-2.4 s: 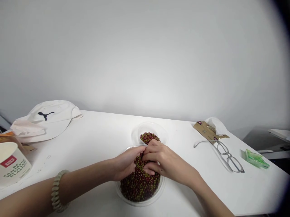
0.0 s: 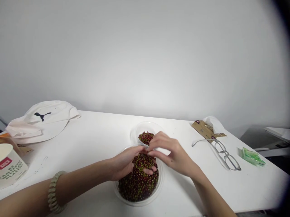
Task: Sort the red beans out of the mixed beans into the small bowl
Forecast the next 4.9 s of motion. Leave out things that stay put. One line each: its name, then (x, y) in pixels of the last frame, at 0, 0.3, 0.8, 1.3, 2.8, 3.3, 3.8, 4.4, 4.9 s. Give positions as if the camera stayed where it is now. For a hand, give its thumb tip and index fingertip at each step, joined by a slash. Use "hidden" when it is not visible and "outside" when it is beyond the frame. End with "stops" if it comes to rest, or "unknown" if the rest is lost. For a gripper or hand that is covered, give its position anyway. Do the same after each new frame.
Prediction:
right hand: (152, 151)/(149, 152) (157, 134)/(154, 134) (156, 139)/(153, 137) (146, 164)/(146, 170) (159, 132)/(155, 126) (150, 149)/(147, 149) (146, 163)/(145, 170) (157, 134)/(154, 134) (159, 131)/(155, 130)

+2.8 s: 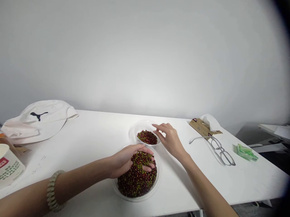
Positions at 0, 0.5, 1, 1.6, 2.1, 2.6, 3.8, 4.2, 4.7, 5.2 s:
right hand: (157, 131)/(153, 125) (148, 147)/(146, 147) (144, 160)/(143, 167) (155, 132)/(152, 132) (157, 129)/(154, 129) (157, 131)/(154, 129) (145, 161)/(146, 170) (154, 135)/(151, 137) (153, 131)/(150, 132) (156, 130)/(152, 130)

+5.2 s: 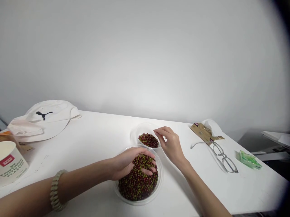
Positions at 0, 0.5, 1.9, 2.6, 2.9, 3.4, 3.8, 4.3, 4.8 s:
right hand: (157, 133)/(153, 133) (157, 134)/(153, 133) (153, 139)/(149, 138) (152, 141)/(147, 140) (152, 142)/(147, 141) (151, 143)/(146, 143) (150, 144)/(146, 144) (150, 144)/(145, 144) (151, 148)/(147, 147)

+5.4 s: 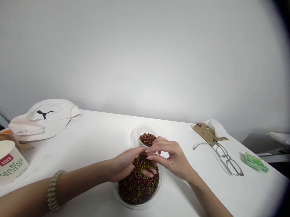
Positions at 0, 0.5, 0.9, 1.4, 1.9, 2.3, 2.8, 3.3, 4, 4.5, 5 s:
handful of mixed red and green beans: (142, 163) (142, 162) (140, 157) hidden hidden hidden hidden hidden hidden hidden hidden
handful of mixed red and green beans: hidden hidden hidden hidden hidden (143, 177) (142, 166) stops
left hand: (150, 149)/(155, 162) (148, 149)/(155, 158) (146, 139)/(154, 155) (154, 158)/(161, 175) (138, 205)/(158, 196) (142, 192)/(153, 189) (151, 155)/(157, 165) (150, 154)/(154, 164) (148, 155)/(154, 162) (148, 153)/(154, 162) (150, 153)/(157, 165)
right hand: (150, 157)/(147, 154) (157, 142)/(153, 143) (157, 140)/(153, 142) (156, 141)/(152, 143) (149, 151)/(146, 153) (148, 153)/(145, 154) (153, 151)/(149, 151) (150, 167)/(148, 168) (160, 135)/(157, 135) (161, 135)/(158, 131) (150, 164)/(145, 162)

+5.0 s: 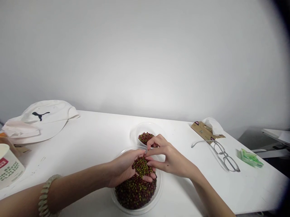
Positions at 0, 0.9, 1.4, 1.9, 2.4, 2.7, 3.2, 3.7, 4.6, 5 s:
right hand: (150, 163)/(145, 162) (152, 154)/(148, 156) (161, 132)/(159, 124) (150, 164)/(147, 164) (155, 165)/(151, 166) (155, 166)/(151, 167) (153, 166)/(153, 169) (155, 151)/(152, 151) (160, 133)/(158, 128) (146, 167)/(143, 162)

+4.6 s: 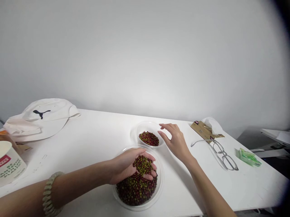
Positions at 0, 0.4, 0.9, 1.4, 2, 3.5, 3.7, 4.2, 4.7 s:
right hand: (161, 132)/(159, 127) (146, 165)/(143, 160) (147, 162)/(146, 164) (156, 140)/(155, 141) (150, 162)/(146, 158) (160, 134)/(156, 130) (154, 143)/(152, 142) (148, 166)/(145, 169) (151, 160)/(147, 162)

